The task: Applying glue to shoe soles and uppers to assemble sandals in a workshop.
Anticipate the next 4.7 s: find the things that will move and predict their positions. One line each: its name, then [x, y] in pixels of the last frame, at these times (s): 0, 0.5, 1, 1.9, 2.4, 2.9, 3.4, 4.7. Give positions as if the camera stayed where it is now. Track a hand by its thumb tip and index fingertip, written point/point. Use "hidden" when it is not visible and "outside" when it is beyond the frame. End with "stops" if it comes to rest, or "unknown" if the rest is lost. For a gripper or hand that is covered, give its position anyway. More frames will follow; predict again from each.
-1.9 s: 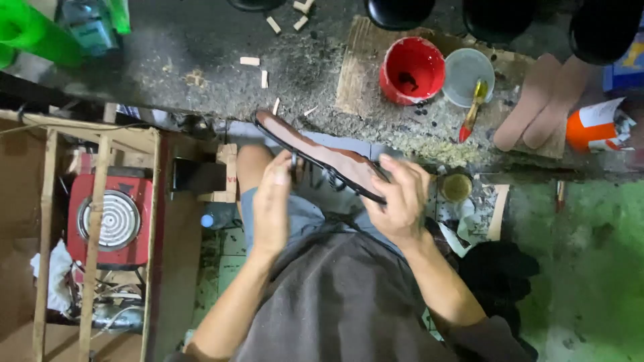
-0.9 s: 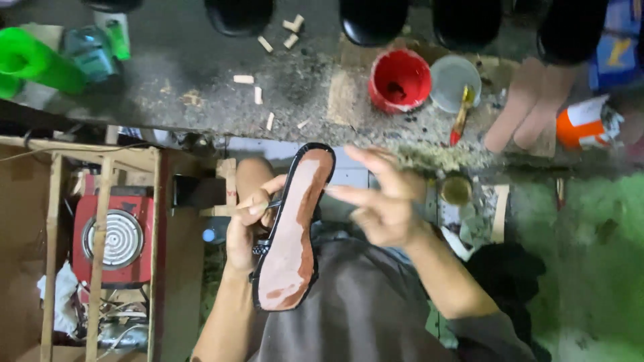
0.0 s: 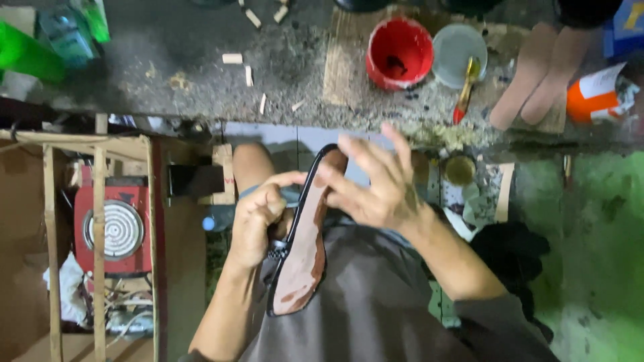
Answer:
left hand: [278, 204]/[275, 222] [286, 199]/[283, 219] [274, 178]/[295, 163] [295, 198]/[294, 215] [301, 204]/[300, 221] [307, 208]/[306, 227] [297, 200]/[296, 218] [291, 196]/[291, 212]
right hand: [326, 199]/[317, 171] [330, 198]/[323, 173] [396, 59]/[386, 45] [333, 212]/[320, 181] [334, 220]/[320, 193] [356, 231]/[328, 211] [332, 244]/[315, 218] [335, 204]/[324, 181]

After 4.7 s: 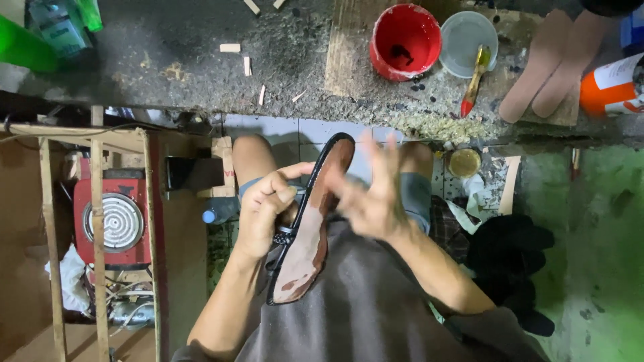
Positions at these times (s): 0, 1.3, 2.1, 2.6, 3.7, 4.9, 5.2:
black strappy sandal with brown sole: [309, 218] [307, 211] [318, 200] [292, 184] [313, 185] [319, 182] [320, 177]
left hand: [290, 190]/[290, 207] [290, 180]/[291, 195] [289, 182]/[308, 186] [254, 183]/[263, 189] [283, 196]/[289, 199] [298, 192]/[297, 201] [298, 193]/[300, 201]
right hand: [336, 199]/[324, 175] [321, 239]/[322, 206] [375, 144]/[370, 149] [378, 80]/[382, 43] [328, 214]/[307, 185] [338, 200]/[319, 175] [342, 221]/[322, 193]

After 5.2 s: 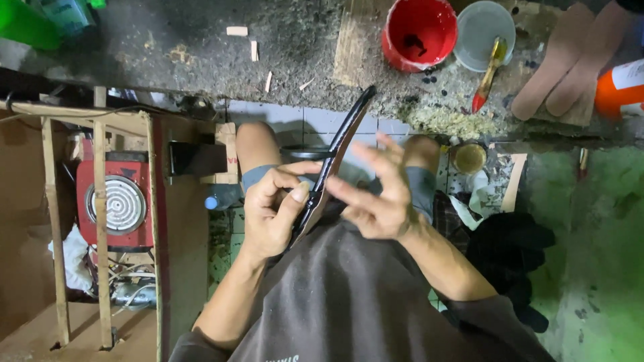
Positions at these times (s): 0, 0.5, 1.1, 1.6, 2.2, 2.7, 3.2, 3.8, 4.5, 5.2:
black strappy sandal with brown sole: [327, 171] [329, 162] [331, 157] [331, 161] [326, 168] [295, 170] [307, 168] [324, 177] [328, 175] [336, 183]
left hand: [304, 186]/[306, 194] [305, 184]/[306, 195] [308, 178]/[307, 189] [310, 179]/[310, 190] [303, 179]/[304, 189] [254, 166]/[271, 162] [272, 166]/[281, 168] [294, 182]/[296, 188] [304, 183]/[303, 189] [306, 192]/[305, 194]
right hand: [347, 216]/[328, 187] [328, 219]/[317, 193] [334, 217]/[320, 189] [356, 181]/[340, 180] [334, 209]/[317, 177] [399, 60]/[399, 26] [362, 161]/[340, 142] [326, 221]/[314, 186] [325, 230]/[316, 194] [342, 242]/[325, 215]

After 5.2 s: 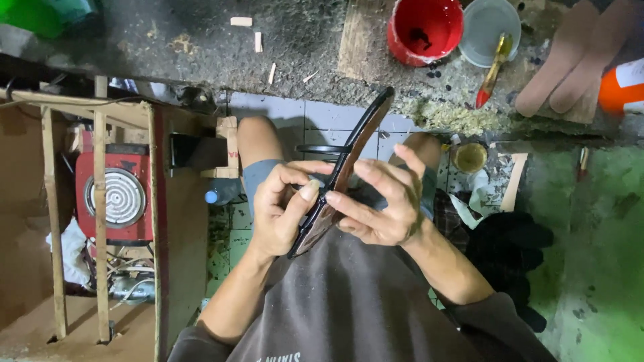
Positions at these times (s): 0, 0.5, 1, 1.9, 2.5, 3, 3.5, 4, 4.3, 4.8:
black strappy sandal with brown sole: [339, 173] [339, 169] [332, 168] [328, 164] [329, 160] [327, 146] [325, 151] [299, 156] [295, 156] [314, 153]
left hand: [308, 181]/[308, 184] [315, 178]/[313, 182] [309, 173]/[311, 182] [299, 184]/[299, 193] [304, 180]/[306, 190] [309, 180]/[309, 192] [313, 176]/[311, 190] [259, 148]/[277, 148] [256, 147]/[271, 148] [278, 140]/[289, 153]
right hand: [344, 232]/[327, 205] [331, 246]/[319, 220] [331, 213]/[350, 181] [340, 216]/[321, 185] [347, 185]/[332, 160] [360, 164]/[384, 111] [358, 233]/[394, 196] [423, 52]/[411, 30] [450, 23]/[425, 54] [331, 209]/[314, 185]

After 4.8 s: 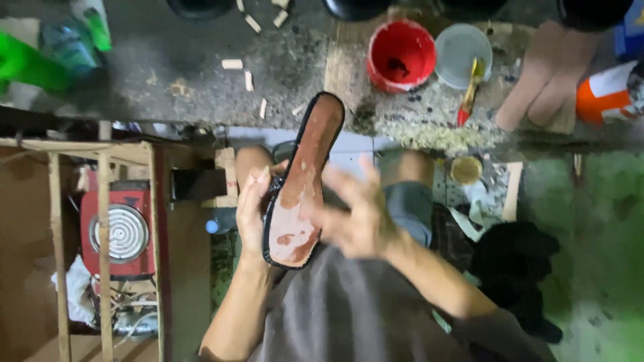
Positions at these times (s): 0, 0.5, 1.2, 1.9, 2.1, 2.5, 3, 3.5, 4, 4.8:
black strappy sandal with brown sole: [303, 182] [297, 177] [302, 178] [318, 182] [316, 184] [317, 187] [320, 188] [323, 188] [322, 179] [312, 160]
left hand: [268, 173]/[280, 184] [262, 172]/[278, 165] [287, 228]/[271, 179] [285, 186]/[292, 181] [287, 191]/[292, 187] [289, 192]/[295, 192] [295, 187]/[301, 187] [300, 188]/[305, 188] stops
right hand: [321, 236]/[305, 213] [316, 235]/[302, 205] [374, 139]/[358, 130] [320, 248]/[306, 218] [325, 237]/[310, 208] [345, 211]/[328, 206] [335, 243]/[318, 216] [332, 242]/[321, 216] [346, 246]/[319, 228] [329, 230]/[321, 217]

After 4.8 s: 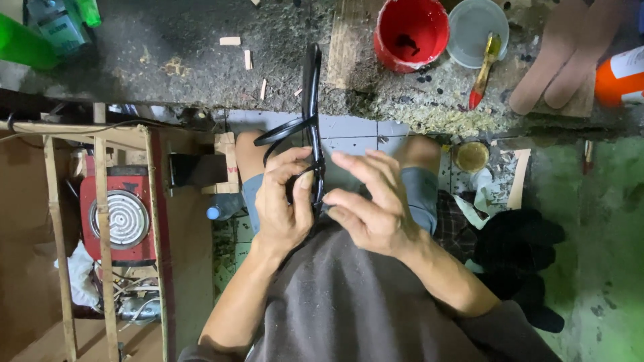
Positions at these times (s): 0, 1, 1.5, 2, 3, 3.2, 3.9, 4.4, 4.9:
black strappy sandal with brown sole: [313, 141] [313, 180] [326, 168] [338, 180] [290, 165] [303, 157] [308, 186] [318, 211] [319, 230]
left hand: [304, 171]/[305, 169] [276, 174]/[285, 169] [291, 166]/[299, 163] [333, 198]/[312, 171] [277, 185]/[259, 179] [277, 182]/[270, 182] [281, 208]/[278, 213] [289, 226]/[293, 234] [293, 242]/[293, 248]
right hand: [331, 214]/[322, 201] [316, 225]/[305, 207] [337, 197]/[342, 190] [337, 195]/[349, 198] [413, 104]/[391, 95] [316, 203]/[296, 168] [317, 241]/[299, 216] [308, 267]/[302, 238] [314, 290]/[305, 255]

